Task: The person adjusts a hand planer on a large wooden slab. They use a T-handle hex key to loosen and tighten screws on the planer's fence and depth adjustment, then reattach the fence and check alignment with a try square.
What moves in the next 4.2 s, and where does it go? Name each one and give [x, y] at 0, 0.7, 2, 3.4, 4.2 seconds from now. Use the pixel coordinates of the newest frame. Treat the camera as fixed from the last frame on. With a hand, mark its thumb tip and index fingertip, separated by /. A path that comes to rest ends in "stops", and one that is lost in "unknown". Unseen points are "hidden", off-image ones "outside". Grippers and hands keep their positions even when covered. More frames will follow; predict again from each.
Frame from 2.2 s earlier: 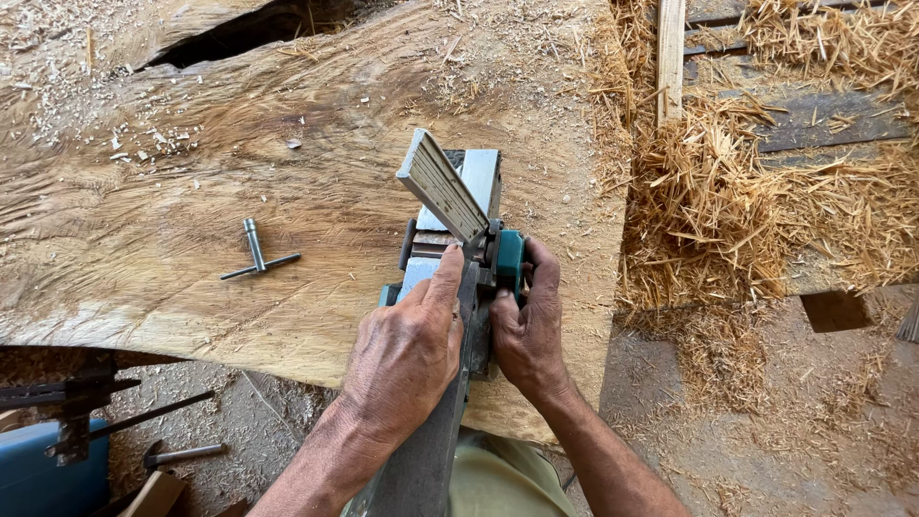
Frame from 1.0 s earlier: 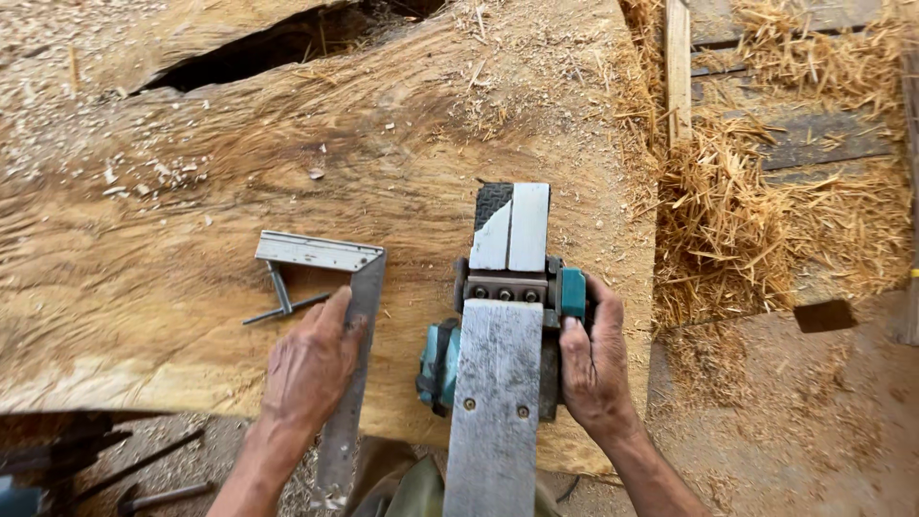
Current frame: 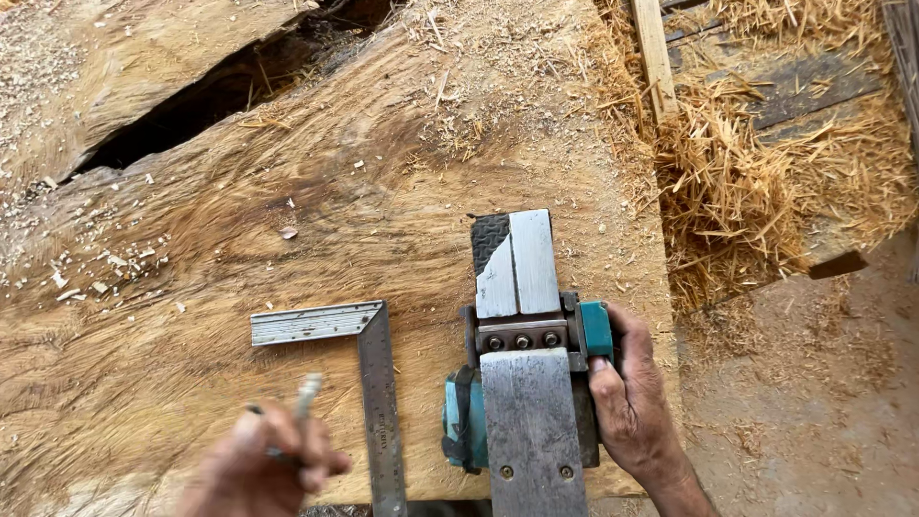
T-handle hex key: [297, 424] [505, 363] [519, 354] [529, 352] [510, 363]
teal electric hand planer: [526, 366] [507, 367] [505, 369] stops
left hand: [267, 414]/[286, 433] [468, 352]/[481, 397] [457, 344]/[480, 394] [454, 357]/[490, 397] [502, 465]/[454, 459]
right hand: [601, 364]/[603, 309] [554, 350]/[558, 285] [576, 379]/[571, 301] [571, 384]/[565, 301] [572, 388]/[564, 302]

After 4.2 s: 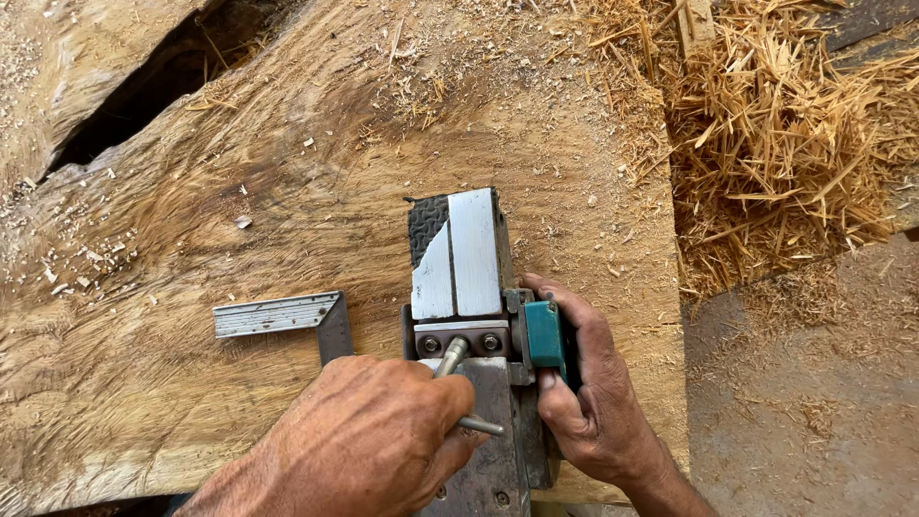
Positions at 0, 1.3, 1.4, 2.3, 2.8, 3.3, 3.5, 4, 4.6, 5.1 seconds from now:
T-handle hex key: [447, 372] [443, 373] [439, 374] [453, 374] [424, 363] [413, 375] [452, 373] [426, 366] [429, 365] [448, 368]
left hand: [469, 463]/[422, 453] [458, 454]/[417, 460] [462, 452]/[418, 456] [513, 391]/[487, 424] [494, 391]/[456, 448] [437, 326]/[444, 400] [525, 410]/[490, 439] [495, 390]/[449, 446] [477, 329]/[476, 396] [509, 471]/[464, 443]

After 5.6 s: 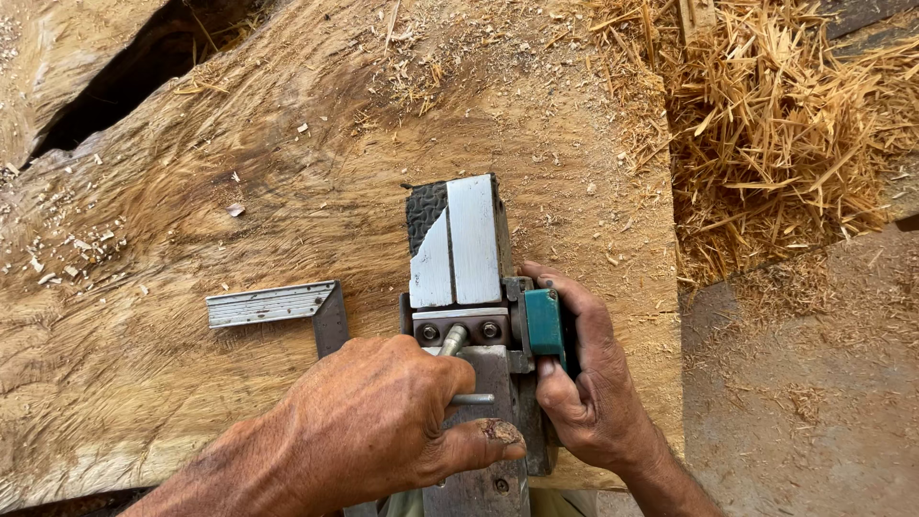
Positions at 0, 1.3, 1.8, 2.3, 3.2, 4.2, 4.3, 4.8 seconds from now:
metal try square: [329, 320] [329, 320] [339, 333] [370, 346] [376, 341] stops
T-handle hex key: [447, 356] [200, 344] [213, 355] stops
teal electric hand planer: [477, 353] [497, 337] [498, 323] [481, 318] [468, 322] stops
left hand: [513, 460]/[451, 434] [290, 331]/[235, 311] [374, 336]/[317, 318] [396, 337]/[381, 338] [429, 375]/[377, 313] stops
right hand: [555, 371]/[546, 277] [583, 344]/[576, 264] [589, 330]/[574, 260] [565, 319]/[554, 253] [550, 322]/[541, 251] [554, 329]/[543, 251] [553, 330]/[543, 251] [552, 317]/[548, 249]

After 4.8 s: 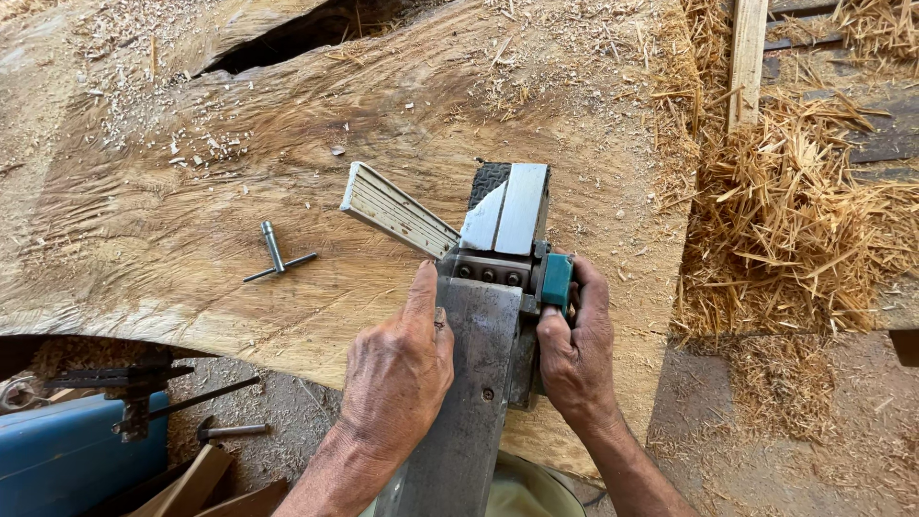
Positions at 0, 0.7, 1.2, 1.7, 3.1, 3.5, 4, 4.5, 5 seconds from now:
metal try square: [432, 248] [498, 262] [500, 263] [500, 262] [506, 259] [365, 263] stops
T-handle hex key: [276, 257] [276, 257] [276, 257] [276, 257] [276, 257] [276, 257] [295, 254] [277, 268] [247, 271]
teal electric hand planer: [485, 300] [484, 295] [484, 295] [484, 295] [491, 296] [508, 301] [532, 309] [520, 314] [508, 311]
left hand: [445, 332]/[419, 264] [491, 357]/[478, 278] [492, 355]/[481, 275] [492, 354]/[478, 276] [493, 345]/[481, 269] [384, 285]/[380, 262] [319, 277]/[316, 256] [291, 278]/[285, 272] [245, 270]/[244, 279]
right hand: [557, 317]/[570, 260] [548, 312]/[561, 259] [543, 324]/[558, 256] [547, 315]/[557, 258] [561, 314]/[571, 256] [582, 315]/[586, 264] [589, 305]/[609, 274] [561, 292]/[585, 263] [552, 291]/[574, 262]

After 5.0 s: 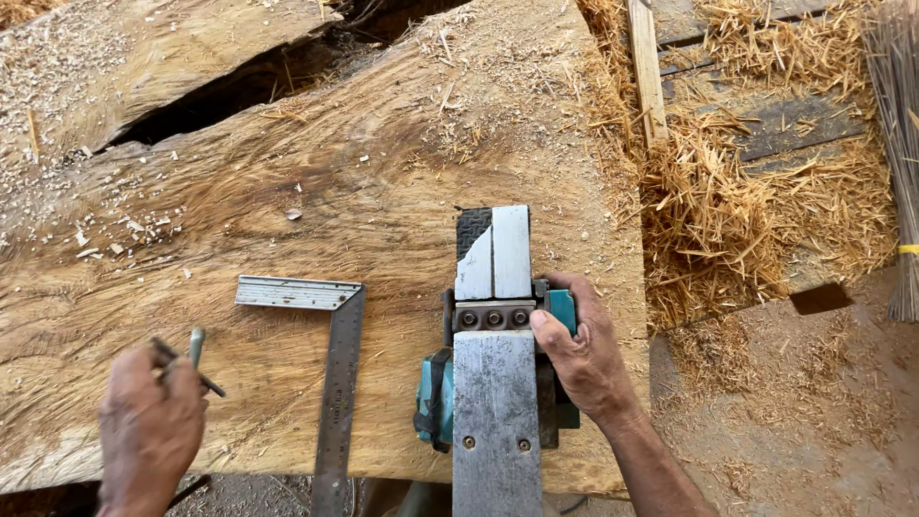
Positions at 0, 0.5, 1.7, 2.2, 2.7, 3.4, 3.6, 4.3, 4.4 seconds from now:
T-handle hex key: [189, 362] [318, 368] [524, 347] [551, 328] [460, 333] [479, 331] [421, 308] [289, 438] [273, 439]
teal electric hand planer: [495, 345] [488, 347] [474, 350] [474, 342] [474, 353] stops
left hand: [186, 361]/[184, 371] [301, 368]/[298, 324] [406, 291]/[447, 335] [549, 368]/[526, 382] [366, 290]/[398, 347] [497, 374]/[442, 399] [404, 297]/[402, 343] [301, 458]/[277, 460] [296, 454]/[276, 456]
right hand: [537, 318]/[545, 284] [526, 320]/[538, 285] [505, 328]/[512, 282] [493, 339]/[514, 278] [512, 329]/[519, 283] stops

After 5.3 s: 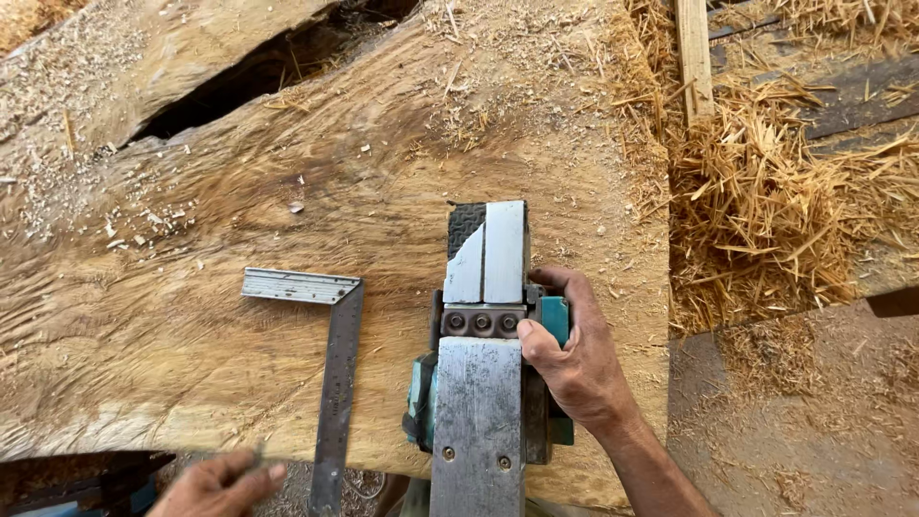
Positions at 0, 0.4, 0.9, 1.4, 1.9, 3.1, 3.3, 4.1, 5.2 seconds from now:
T-handle hex key: [253, 460] [366, 423] [454, 347] [460, 347] [459, 347] [446, 353] [411, 344] [425, 343] [437, 362]
teal electric hand planer: [481, 349] [485, 349] [483, 351] [484, 355] [482, 358] [487, 357] [485, 360] [485, 364] [483, 372]
left hand: [285, 461]/[269, 489] [385, 433]/[371, 456] [439, 320]/[429, 385] [413, 294]/[440, 358] [426, 299]/[451, 364] [491, 323]/[469, 383] [386, 282]/[411, 366] [427, 294]/[427, 371] [483, 417]/[434, 429]
right hand: [524, 332]/[532, 281] [526, 330]/[535, 280] [508, 323]/[536, 280] [505, 327]/[532, 261] [506, 331]/[527, 254] [507, 337]/[531, 258] [516, 330]/[528, 257] [514, 337]/[531, 260] [514, 348]/[529, 271]

